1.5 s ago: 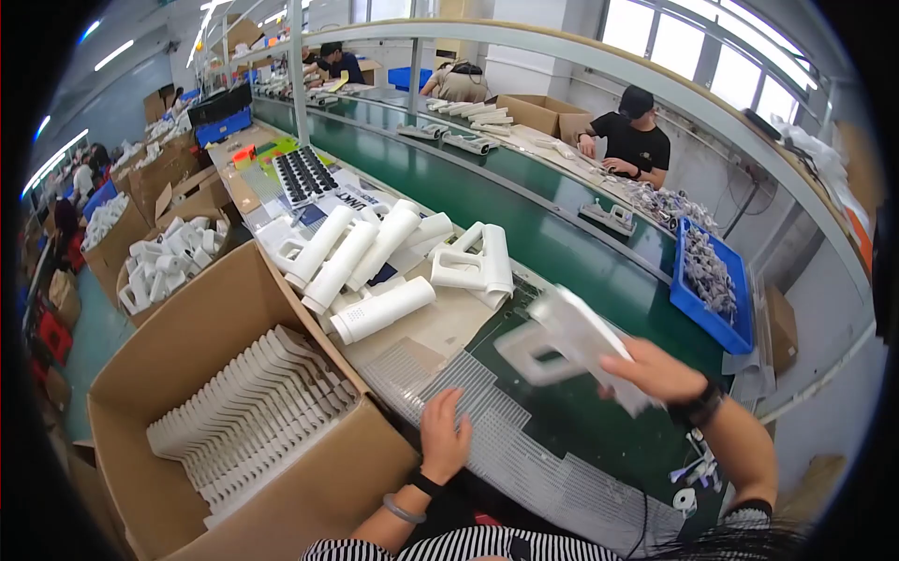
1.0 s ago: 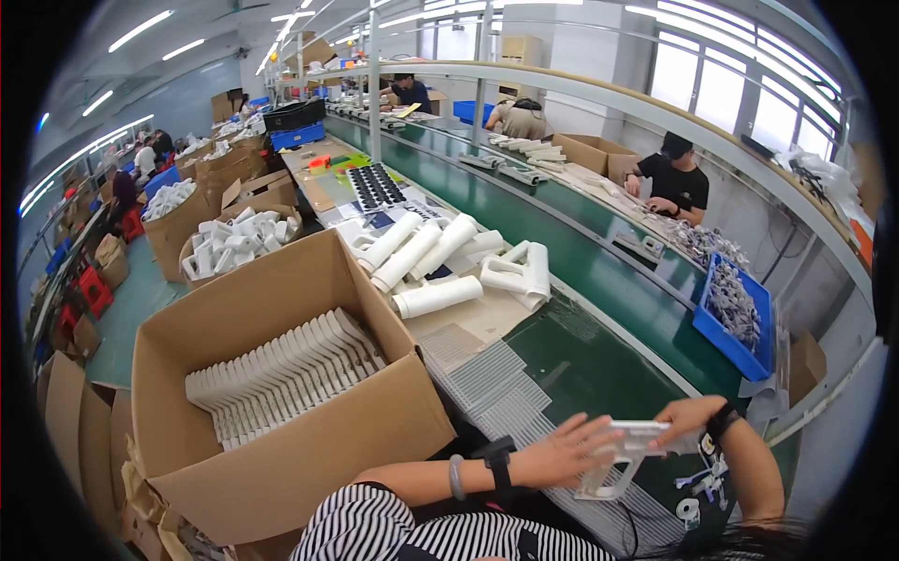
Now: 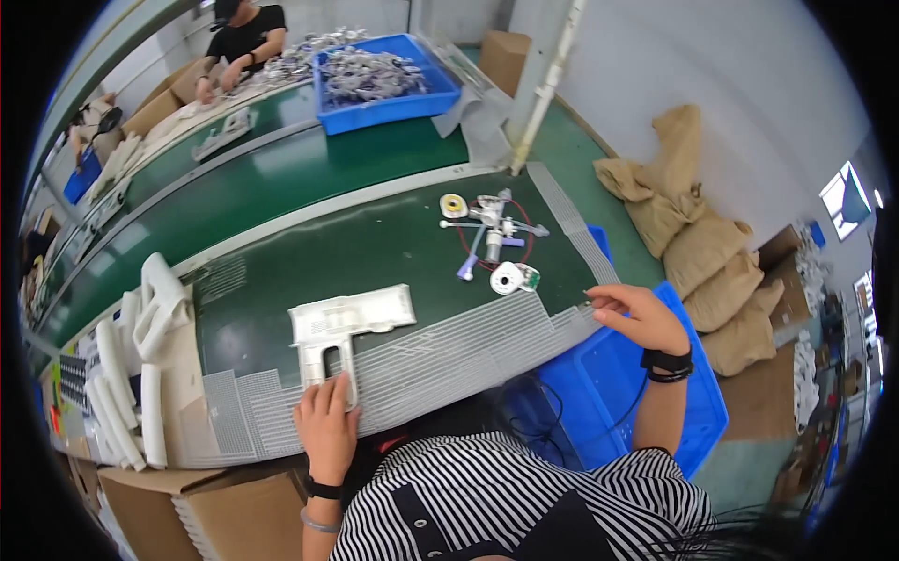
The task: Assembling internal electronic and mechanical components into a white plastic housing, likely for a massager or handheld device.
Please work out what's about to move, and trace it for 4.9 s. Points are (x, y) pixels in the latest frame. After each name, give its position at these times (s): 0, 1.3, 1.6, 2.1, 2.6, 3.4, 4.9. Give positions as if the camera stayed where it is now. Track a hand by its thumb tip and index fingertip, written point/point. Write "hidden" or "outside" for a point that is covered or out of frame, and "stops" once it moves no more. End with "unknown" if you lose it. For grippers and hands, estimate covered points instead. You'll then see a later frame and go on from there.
white plastic gun-shaped housing half: (344, 325) (357, 360) stops
wired motor pump assembly with purple battery: (494, 250) (465, 177) (416, 296) (392, 285) (413, 268) (433, 300) (342, 350)
left hand: (359, 414)/(349, 378) (341, 324)/(330, 280) (434, 245)/(436, 212) (410, 253)/(408, 238) (437, 205)/(426, 205) (414, 233)/(413, 217) (335, 391)/(322, 374)
right hand: (597, 314)/(592, 293) (489, 94)/(471, 111) (449, 164)/(435, 181) (471, 239)/(458, 252) (423, 291)/(407, 276) (433, 283)/(393, 302) (381, 346)/(368, 331)

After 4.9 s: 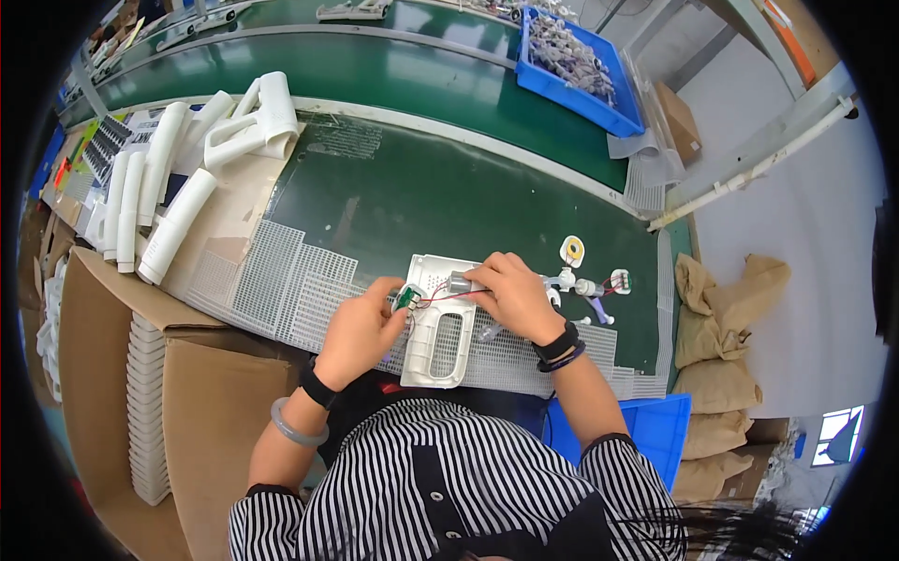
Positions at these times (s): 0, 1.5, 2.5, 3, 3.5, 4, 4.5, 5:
wired motor pump assembly with purple battery: (455, 286) (441, 278) (449, 283) (431, 278) (427, 273) (422, 278) (424, 276) (476, 287)
left hand: (407, 316)/(400, 291) (396, 270)/(380, 257) (420, 292)/(401, 255) (420, 342)/(413, 306) (420, 341)/(421, 320) (419, 351)/(432, 316) (416, 351)/(426, 307) (438, 391)/(425, 313)
right hand: (471, 299)/(468, 278) (455, 295)/(460, 274) (461, 297)/(469, 280) (447, 295)/(433, 282) (435, 293)/(435, 291) (435, 293)/(436, 292) (433, 296)/(434, 292) (553, 316)/(550, 300)

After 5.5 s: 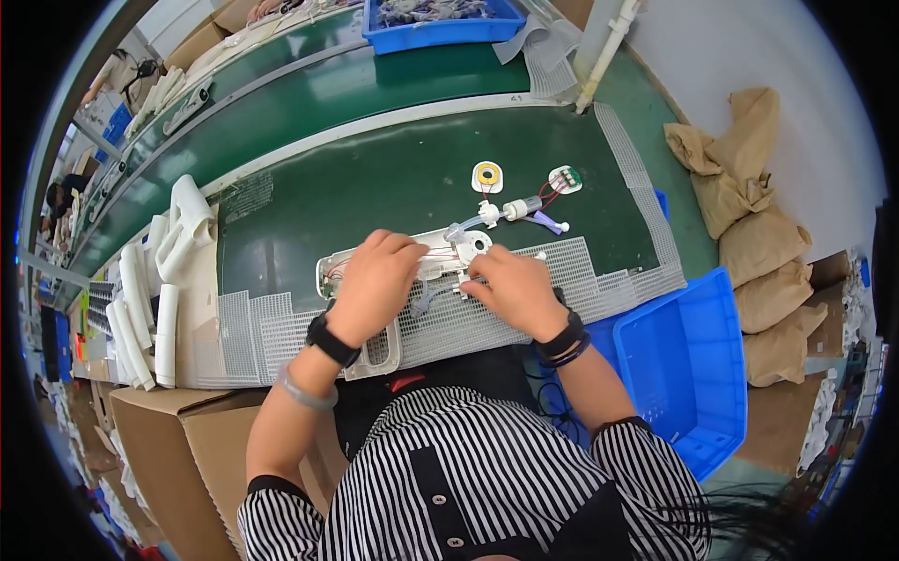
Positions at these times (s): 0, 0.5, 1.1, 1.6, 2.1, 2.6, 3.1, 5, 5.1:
wired motor pump assembly with purple battery: (428, 262) (451, 261) (419, 248) (407, 266) (411, 262) (457, 245) (455, 249) (438, 253) (440, 253)
left hand: (414, 269)/(424, 247) (459, 257)/(458, 231) (423, 238)/(410, 225) (410, 293)/(398, 283) (443, 312)/(447, 296) (446, 253)/(452, 240) (440, 242)/(444, 236) (439, 244)/(435, 243) (440, 244)/(436, 241)
right hand: (470, 286)/(479, 274) (445, 320)/(450, 290) (461, 284)/(460, 281) (464, 234)/(466, 198) (445, 310)/(465, 251) (470, 271)/(480, 235) (472, 249)/(465, 219) (459, 254)/(449, 225) (458, 253)/(450, 226)

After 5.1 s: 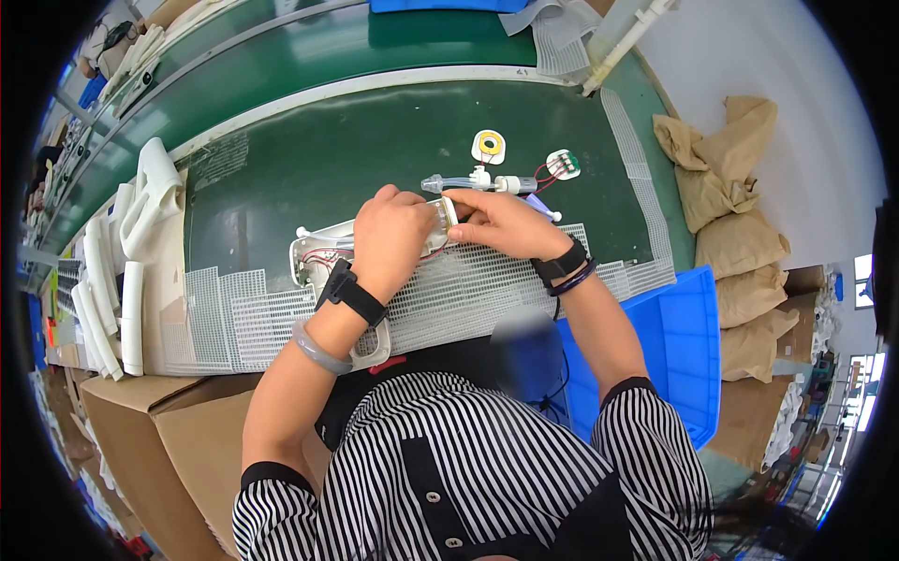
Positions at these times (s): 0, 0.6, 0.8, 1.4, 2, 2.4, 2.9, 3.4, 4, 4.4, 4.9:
wired motor pump assembly with purple battery: (428, 231) (434, 231) (435, 231) (436, 231) (399, 235) (368, 242) (363, 242) (361, 244) (382, 236) (382, 235) (392, 235)
left hand: (429, 221)/(425, 218) (432, 227)/(432, 216) (434, 226)/(433, 217) (425, 228)/(427, 219) (390, 253)/(396, 227) (345, 276)/(345, 235) (347, 285)/(340, 260) (355, 302)/(342, 269) (361, 253)/(370, 228) (365, 234)/(387, 206) (378, 237)/(392, 220)
right hand: (449, 233)/(441, 202) (453, 236)/(450, 204) (452, 232)/(446, 205) (450, 236)/(448, 206) (454, 221)/(452, 195) (436, 256)/(439, 246) (433, 239)/(433, 235) (440, 251)/(433, 243) (427, 270)/(424, 251) stops

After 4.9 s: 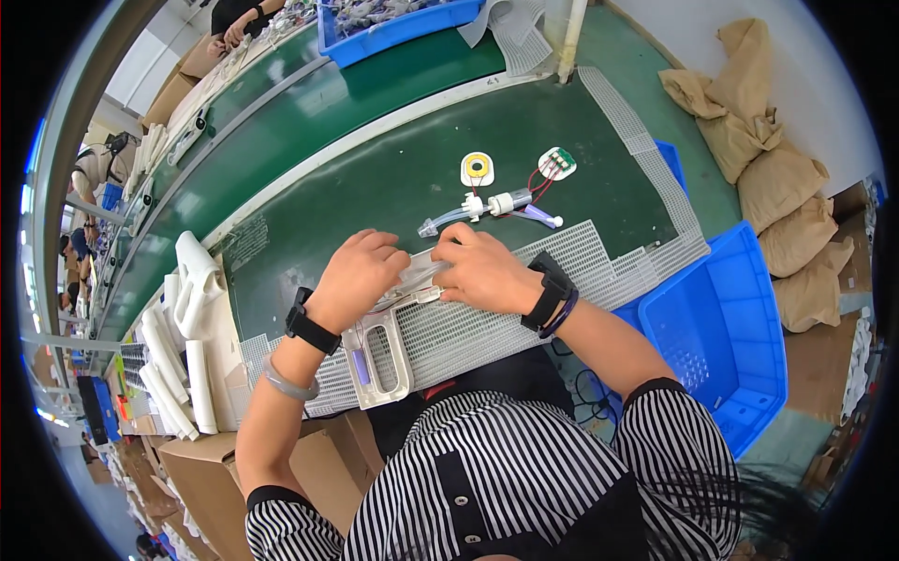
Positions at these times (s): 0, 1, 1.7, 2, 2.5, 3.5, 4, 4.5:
white plastic gun-shaped housing half: (393, 292) (393, 292) (393, 292) (384, 302) (381, 307) (281, 61) (278, 69) (232, 97)
wired motor pump assembly with purple battery: (407, 278) (419, 284) (404, 291) (383, 290) (381, 290) (286, 64) (280, 72) (233, 99)
left hand: (394, 282)/(402, 265) (430, 304)/(427, 282) (400, 321)/(381, 288) (345, 375)/(328, 357) (311, 386)/(299, 373) (302, 362)/(301, 359) (315, 346)/(313, 341) (295, 401)/(282, 390)
right hand: (444, 303)/(445, 287) (444, 302)/(445, 288) (449, 285)/(438, 266) (392, 264)/(393, 259) (395, 269)/(401, 261) (301, 59)/(301, 61) (294, 65)/(297, 66) (204, 201)/(201, 190)

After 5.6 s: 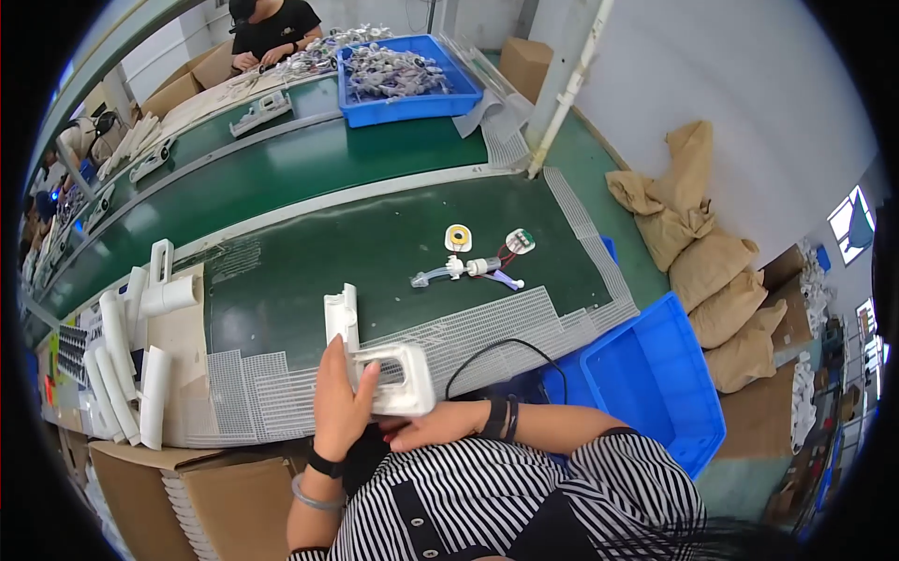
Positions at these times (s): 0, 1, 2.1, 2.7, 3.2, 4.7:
white plastic gun-shaped housing half: (362, 358) (363, 316) stops
wired motor pump assembly with purple battery: (478, 266) (468, 248) (403, 290) (414, 253) (419, 277) (417, 284)
left hand: (372, 367)/(338, 335) (405, 315)/(416, 270) (383, 306)/(381, 281) (411, 234)/(424, 224) (412, 191)/(416, 184) (343, 211)/(366, 214)
right hand: (390, 438)/(371, 424) (500, 224)/(495, 215) (465, 303)/(457, 299) (439, 269)/(425, 268) (433, 251)/(415, 269) (424, 322)/(411, 309)

